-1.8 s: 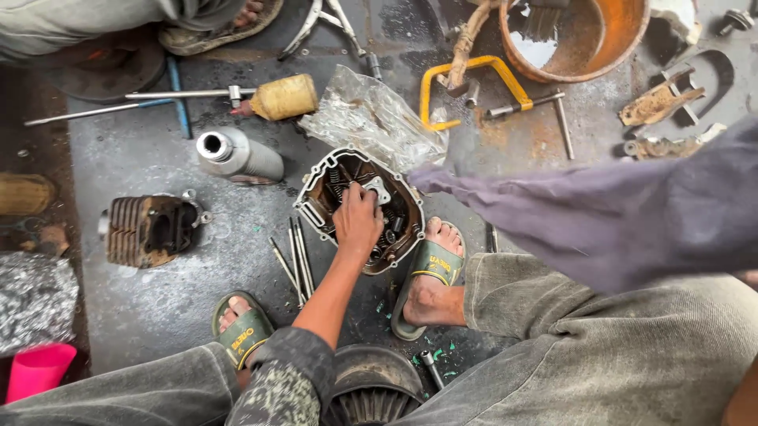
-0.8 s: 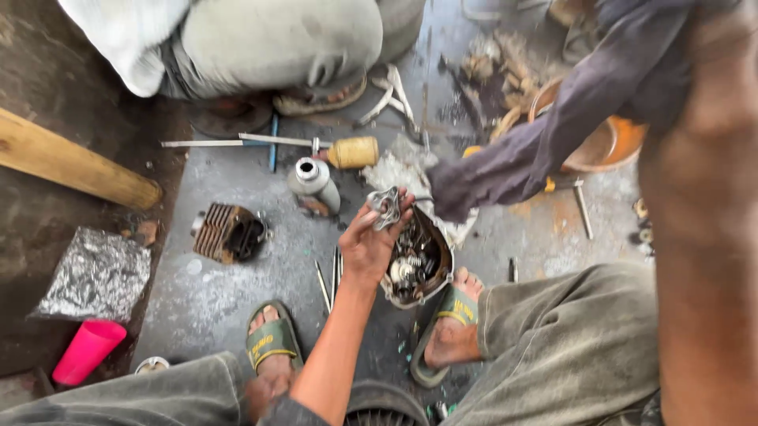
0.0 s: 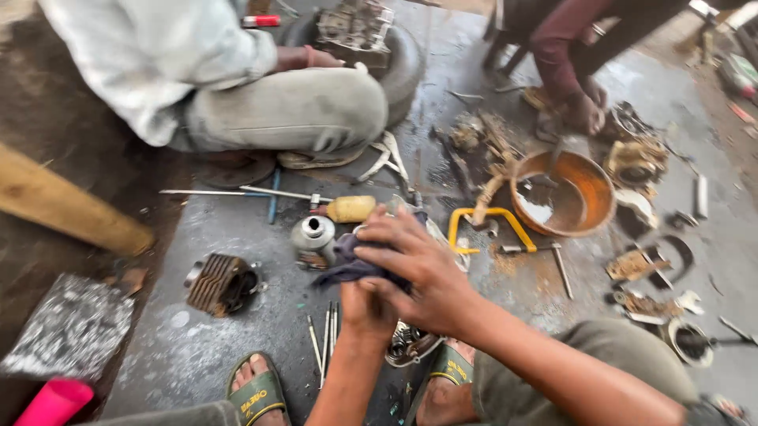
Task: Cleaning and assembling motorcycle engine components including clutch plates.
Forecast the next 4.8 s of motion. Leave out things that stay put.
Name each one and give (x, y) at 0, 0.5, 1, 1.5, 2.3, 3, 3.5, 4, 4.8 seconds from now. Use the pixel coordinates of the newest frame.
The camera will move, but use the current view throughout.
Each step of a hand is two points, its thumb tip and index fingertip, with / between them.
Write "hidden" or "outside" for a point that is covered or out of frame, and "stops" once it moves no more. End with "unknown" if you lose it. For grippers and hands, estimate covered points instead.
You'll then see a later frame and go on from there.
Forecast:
dark purple cloth rag: (355, 258) (406, 217) (458, 211) (422, 230) (407, 232) (404, 226) (392, 270) (378, 256) (462, 198)
silver four-hole clutch lifter plate: (380, 238) (385, 236) (391, 234) (392, 235) (379, 237) (385, 249) (366, 230) (348, 237) (387, 242)
left hand: (359, 241)/(383, 214) (351, 240)/(366, 212) (357, 234)/(393, 206) (370, 240)/(391, 208) (359, 242)/(377, 212) (365, 249)/(385, 236) (343, 244)/(368, 218) (330, 246)/(346, 212) (350, 247)/(381, 213)
right hand: (367, 287)/(361, 247) (351, 264)/(339, 224) (437, 151)/(445, 145) (402, 221)/(400, 207) (391, 231)/(390, 219) (377, 231)/(379, 221) (376, 271)/(372, 260) (371, 273)/(368, 256) (448, 157)/(451, 149)

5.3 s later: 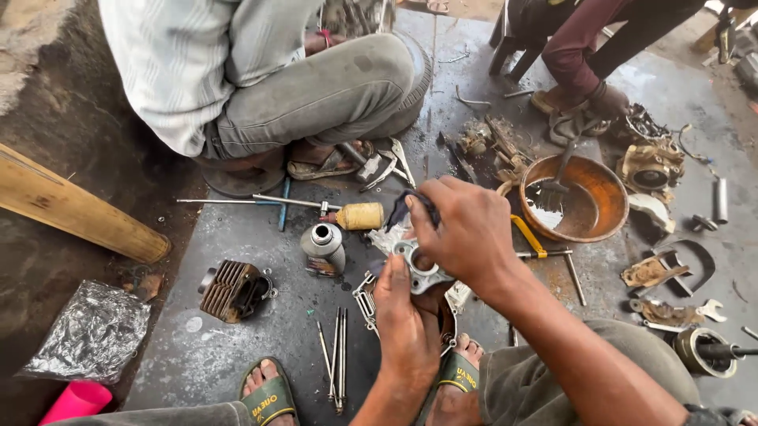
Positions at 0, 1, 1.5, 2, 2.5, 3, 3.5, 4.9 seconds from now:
dark purple cloth rag: (415, 209) (380, 258) (355, 245) (376, 270) (397, 219) (362, 236) (402, 299) (395, 301)
silver four-hole clutch lifter plate: (420, 264) hidden hidden (360, 282) (393, 281) (383, 263) (389, 253) (401, 267)
left hand: (392, 259)/(416, 239) (340, 253)/(396, 218) (343, 266)/(383, 232) (307, 266)/(367, 216) (341, 255)/(388, 234) (327, 256)/(356, 225) (335, 283)/(373, 226) (362, 240)/(377, 225)
right hand: (407, 205)/(419, 203) (364, 278)/(384, 269) (359, 262)/(361, 218) (346, 301)/(348, 257) (391, 217)/(392, 226) (360, 279)/(364, 256) (376, 235)/(375, 244) (396, 300)/(403, 228)

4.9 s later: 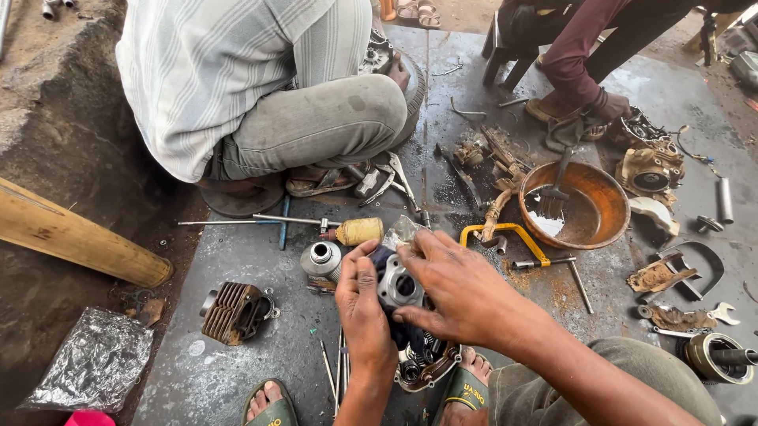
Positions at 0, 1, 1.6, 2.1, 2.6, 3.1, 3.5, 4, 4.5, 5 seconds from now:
dark purple cloth rag: (397, 319) (413, 331) (380, 296) (404, 330) (375, 346) (410, 332) (374, 322) (370, 324) (414, 322) (436, 297)
silver four-hole clutch lifter plate: (402, 285) (390, 293) (388, 296) (385, 298) (402, 317) (384, 280) (343, 276) (337, 281) (359, 275) hidden
left hand: (362, 259)/(377, 243) (407, 336)/(367, 244) (313, 287)/(361, 234) (381, 321)/(366, 234) (292, 280)/(345, 236) (332, 275)/(373, 245) (302, 263)/(333, 243) (286, 276)/(327, 253) (306, 256)/(362, 216) (393, 262)/(427, 238)
right hand: (397, 319)/(403, 246) (399, 316)/(388, 290) (414, 336)/(370, 302) (397, 329)/(380, 275) (414, 343)/(382, 317) (380, 315)/(375, 254) (366, 295)/(353, 288) (377, 280)/(371, 258) (391, 321)/(384, 281) (404, 258)/(403, 235)

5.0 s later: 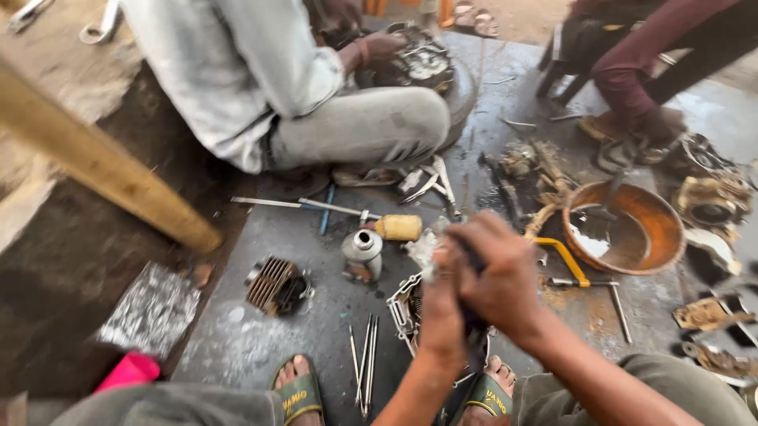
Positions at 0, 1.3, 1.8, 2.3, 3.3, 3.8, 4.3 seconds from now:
dark purple cloth rag: (471, 296) hidden hidden hidden (631, 248) (590, 226) (570, 249)
small steel gear: hidden hidden hidden hidden hidden (468, 336) (470, 287)
left hand: (432, 259)/(465, 241) outside outside (230, 263)/(229, 265) (457, 368)/(462, 346) (472, 349)/(468, 324) (459, 285)/(466, 282)

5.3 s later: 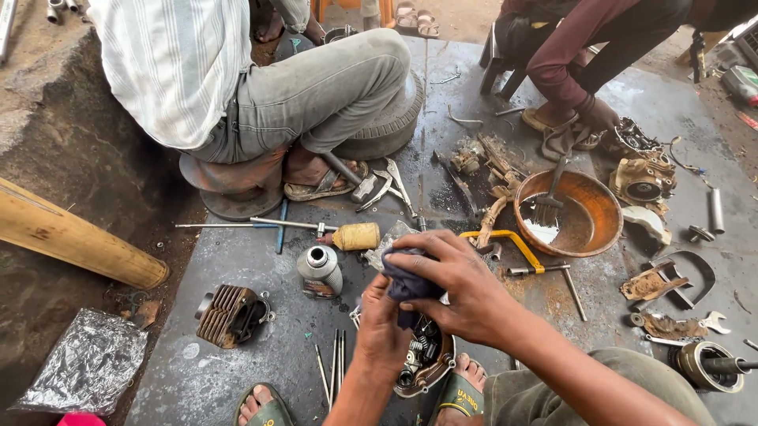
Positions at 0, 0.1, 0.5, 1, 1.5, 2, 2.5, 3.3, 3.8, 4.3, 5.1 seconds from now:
dark purple cloth rag: (409, 282) (409, 283) (416, 298) (477, 240) (444, 279) (430, 311) (430, 313) (411, 317) (406, 318) (426, 314) (407, 318)
small steel gear: hidden hidden hidden (405, 279) (409, 285) (390, 274) (390, 275) (394, 269) (387, 265) (412, 270) (405, 276)
left hand: (392, 280)/(400, 270) (395, 284)/(402, 274) (394, 291)/(415, 275) (386, 282)/(408, 268) (393, 288)/(404, 281) (375, 277)/(382, 271) (373, 282)/(375, 274) (394, 286)/(379, 280) (402, 282)/(366, 261) (423, 284)/(390, 259) (388, 275)/(383, 270)
right hand: (406, 316)/(390, 259) (399, 315)/(393, 260) (392, 284)/(417, 269) (467, 225)/(487, 185) (439, 246)/(464, 232) (447, 270)/(451, 260) (414, 283)/(415, 274) (416, 286)/(416, 268) (420, 273)/(400, 264) (433, 272)/(434, 255) (408, 293)/(392, 262)

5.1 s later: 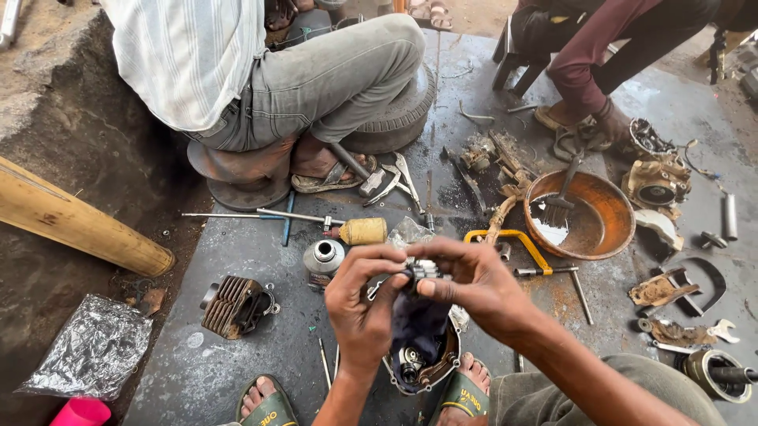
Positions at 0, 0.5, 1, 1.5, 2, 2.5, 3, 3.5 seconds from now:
dark purple cloth rag: (420, 317) (334, 254) (228, 286) (353, 310) (236, 143) (241, 177) (411, 320) (356, 318)
small steel gear: (420, 273) (422, 309) (438, 327) (436, 311) (545, 208) (501, 222) hidden hidden
left hand: (403, 272)/(398, 267) (216, 132)/(217, 149) outside (345, 258)/(349, 253) (76, 95)/(103, 145) (232, 172)/(263, 173) (406, 316)/(396, 237) (373, 263)/(373, 256)
right hand: (423, 291)/(406, 259) (409, 328)/(403, 307) (434, 342)/(426, 334) (432, 292)/(421, 295) (554, 185)/(549, 180) (513, 208)/(502, 199) (414, 262)/(396, 251) (390, 283)/(360, 285)

